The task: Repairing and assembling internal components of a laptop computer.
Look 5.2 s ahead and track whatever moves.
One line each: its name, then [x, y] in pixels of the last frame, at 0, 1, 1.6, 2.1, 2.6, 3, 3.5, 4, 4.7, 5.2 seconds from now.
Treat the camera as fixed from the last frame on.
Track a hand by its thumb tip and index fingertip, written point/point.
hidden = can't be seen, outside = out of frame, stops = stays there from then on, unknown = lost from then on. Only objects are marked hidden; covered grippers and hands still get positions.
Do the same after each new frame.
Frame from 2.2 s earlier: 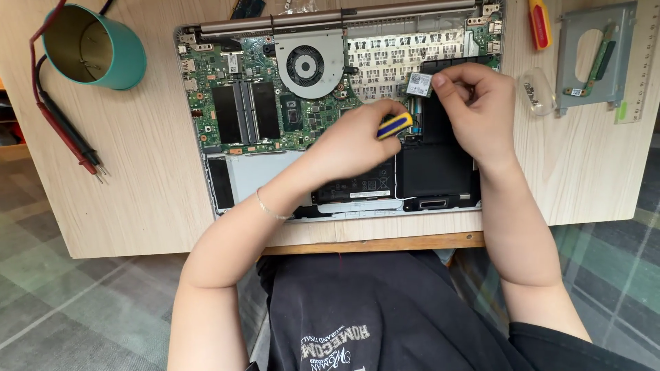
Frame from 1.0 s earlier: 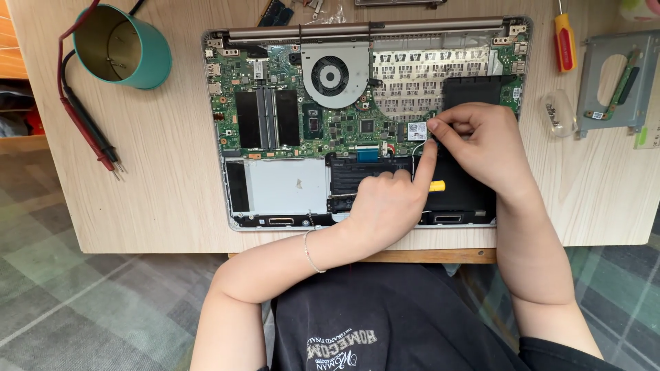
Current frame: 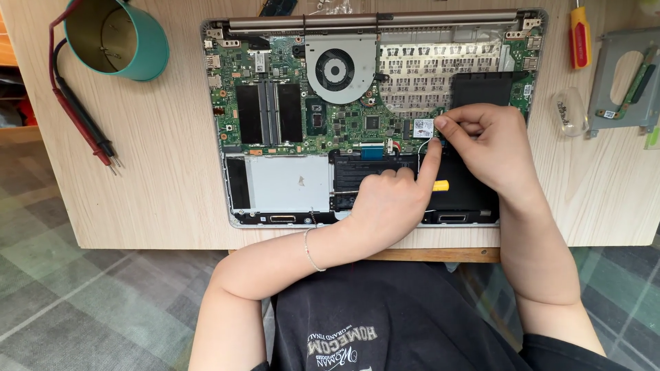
yellow and blue screwdriver: [437, 187] [434, 185] [300, 83] [303, 82] [300, 85] [300, 88] [316, 221] [373, 185] [377, 169] [373, 166]
left hand: [414, 187]/[433, 139] [409, 185]/[432, 131] [303, 91]/[270, 33] [305, 89]/[283, 32] [304, 91]/[282, 38] [305, 95]/[283, 46] [342, 207]/[338, 159] [381, 186]/[388, 168] [387, 169]/[389, 160] [380, 169]/[382, 160]
right hand: [440, 122]/[443, 120] [434, 123]/[444, 125] [435, 123]/[445, 129] [431, 125]/[443, 129] [431, 129]/[436, 118] [429, 132]/[433, 123] [466, 110]/[460, 98] [453, 131]/[452, 116] [443, 133]/[444, 121] [442, 129]/[451, 119]

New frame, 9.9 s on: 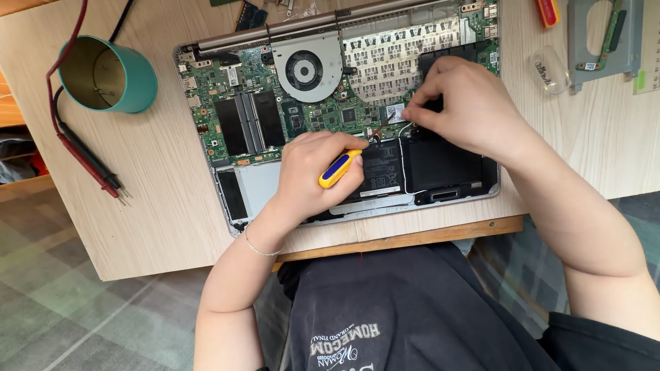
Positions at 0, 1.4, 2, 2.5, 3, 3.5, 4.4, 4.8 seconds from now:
yellow and blue screwdriver: [350, 159] [351, 155] [351, 155] [352, 158] [350, 158] [353, 157] [343, 166] [353, 175]
left hand: [360, 159]/[360, 149] [361, 155]/[361, 146] [361, 155]/[361, 146] [361, 158]/[360, 146] [361, 158]/[360, 148] [362, 159]/[364, 147] [356, 160]/[354, 152] [364, 171]/[360, 167]
right hand: [407, 114]/[413, 108] [415, 118]/[427, 107] [414, 118]/[427, 107] [412, 121]/[428, 109] [430, 129]/[423, 114] [420, 138]/[415, 122] [389, 168]/[408, 125] [399, 170]/[408, 129]

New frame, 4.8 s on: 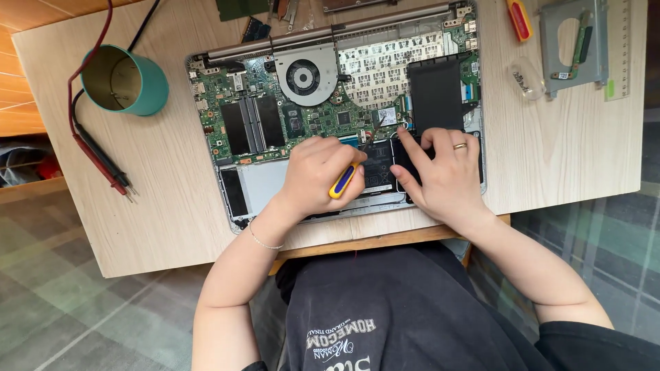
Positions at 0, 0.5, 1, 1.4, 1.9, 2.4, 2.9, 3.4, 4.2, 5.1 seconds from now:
yellow and blue screwdriver: [350, 171] [349, 170] [528, 138] [510, 95] [400, 78] [325, 145] [261, 158] [275, 159] [275, 165] [265, 163]
clear oval screw container: [525, 79] [525, 79] [525, 79] [522, 92] [416, 58] [339, 126] stops
left hand: [360, 168]/[356, 163] [360, 168]/[358, 162] [516, 125]/[530, 99] [504, 79]/[524, 66] [379, 75]/[394, 45] [322, 153]/[323, 108] [266, 152]/[268, 145] [290, 136]/[274, 150] [287, 140]/[271, 155] [280, 137]/[268, 154]
right hand: [393, 170]/[402, 131] [383, 158]/[396, 125] [363, 154]/[367, 143] [365, 167]/[372, 149] [365, 174]/[397, 128] [366, 176]/[396, 132] stops

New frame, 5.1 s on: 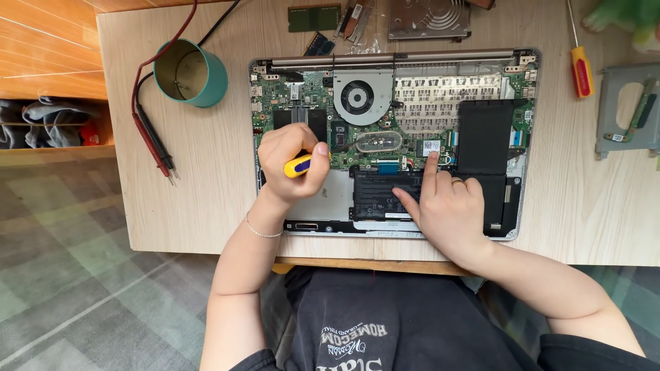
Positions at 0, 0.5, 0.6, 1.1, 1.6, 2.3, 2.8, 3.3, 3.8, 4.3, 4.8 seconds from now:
yellow and blue screwdriver: [306, 163] [315, 165] [315, 168] [317, 182] [339, 175] [328, 149] [321, 151] [336, 173] [602, 191] [550, 143] [550, 143]
yellow and red screwdriver: [579, 56] [579, 56] [579, 56] [579, 56] [579, 56] [579, 56] [579, 56] [579, 56] [579, 56] [576, 57] [492, 122]
left hand: [325, 141]/[310, 155] [332, 145]/[316, 157] [333, 149]/[316, 158] [333, 162]/[316, 171] [359, 161]/[342, 163] [342, 132]/[331, 143] [337, 131]/[326, 143] [353, 167]/[340, 157] [385, 183]/[395, 178] [378, 168]/[383, 166] [387, 183]/[392, 166]
right hand: [399, 191]/[433, 154] [398, 191]/[432, 155] [398, 191]/[432, 155] [398, 192]/[433, 155] [398, 191]/[434, 154] [429, 156]/[438, 157] [388, 149]/[393, 138] [393, 161]/[395, 142] [576, 133]/[557, 151] [566, 77]/[593, 79] [496, 144]/[488, 141]

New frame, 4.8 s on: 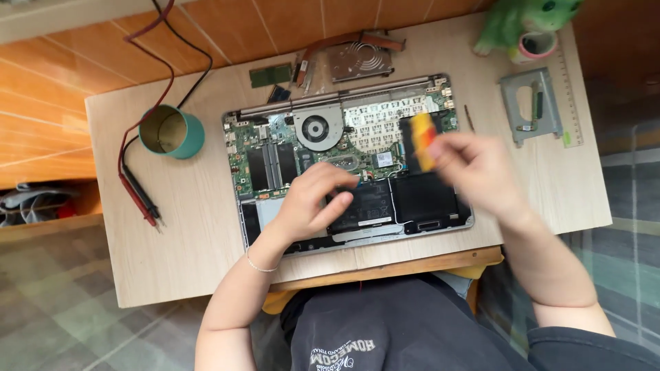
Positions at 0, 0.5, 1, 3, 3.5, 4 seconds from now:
yellow and red screwdriver: [422, 134] [276, 147] [285, 178] [317, 181] [308, 173] [286, 159]
left hand: [350, 196]/[352, 182] [282, 161]/[282, 133] [285, 195]/[285, 177] [333, 188]/[325, 181] [320, 181]/[313, 174] [276, 154]/[282, 158]
right hand: [434, 152]/[428, 151] [360, 164]/[360, 148] [360, 180]/[355, 155] stops

